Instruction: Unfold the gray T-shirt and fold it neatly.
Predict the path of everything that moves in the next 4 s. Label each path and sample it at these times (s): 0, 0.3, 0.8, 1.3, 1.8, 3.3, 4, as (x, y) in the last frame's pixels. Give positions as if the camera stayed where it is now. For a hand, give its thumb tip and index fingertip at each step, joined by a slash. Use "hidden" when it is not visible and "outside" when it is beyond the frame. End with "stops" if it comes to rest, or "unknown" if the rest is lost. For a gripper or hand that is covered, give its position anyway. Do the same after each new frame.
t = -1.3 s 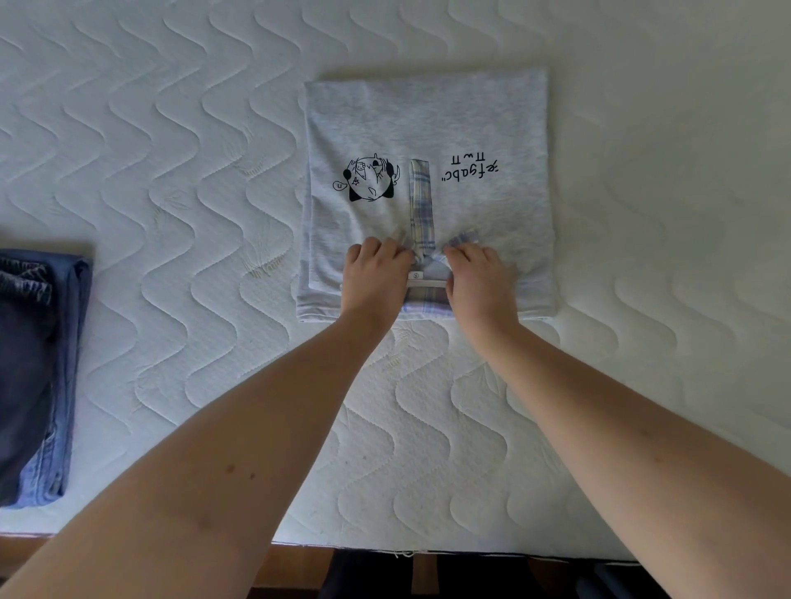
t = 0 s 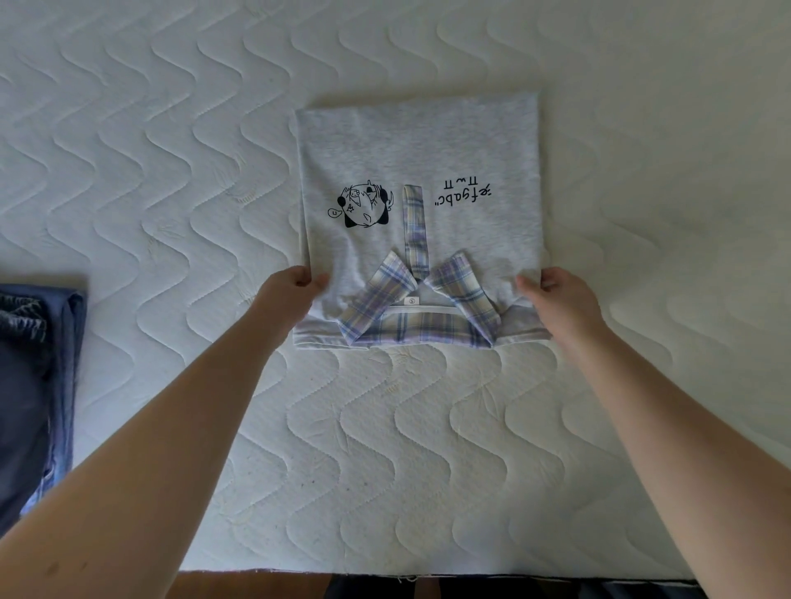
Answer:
left hand: (325, 274)/(322, 290) (317, 270)/(309, 288) (311, 283)/(304, 296) (325, 287)/(304, 294) (303, 290)/(316, 299) unknown
right hand: (520, 276)/(527, 291) (525, 275)/(541, 290) (529, 280)/(541, 290) (520, 289)/(539, 304) (522, 286)/(519, 301) unknown

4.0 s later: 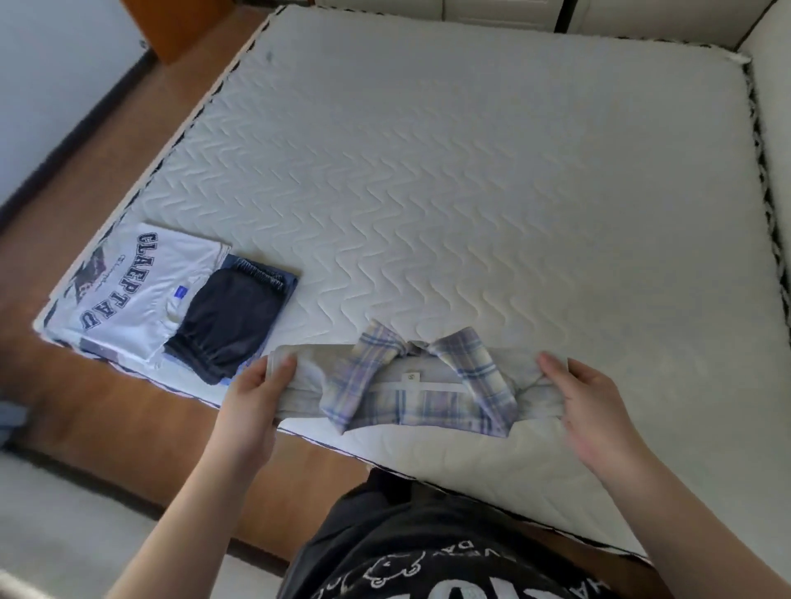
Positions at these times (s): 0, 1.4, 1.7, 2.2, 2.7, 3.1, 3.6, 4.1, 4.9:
gray T-shirt with plaid collar: (417, 380) (40, 362) (29, 319) (17, 270) (15, 235) (102, 266) (141, 284) stops
left hand: (295, 358)/(307, 364) outside outside outside outside (71, 311)/(75, 312) (132, 337)/(141, 345) (141, 325)/(135, 321) (125, 284)/(117, 271)
right hand: (537, 355)/(531, 366) (86, 264)/(79, 272) (65, 227)/(60, 230) (36, 186)/(36, 189) (32, 163)/(33, 164) (136, 211)/(152, 214) (194, 242)/(206, 242) (180, 265)/(184, 251) (172, 276)/(183, 262)

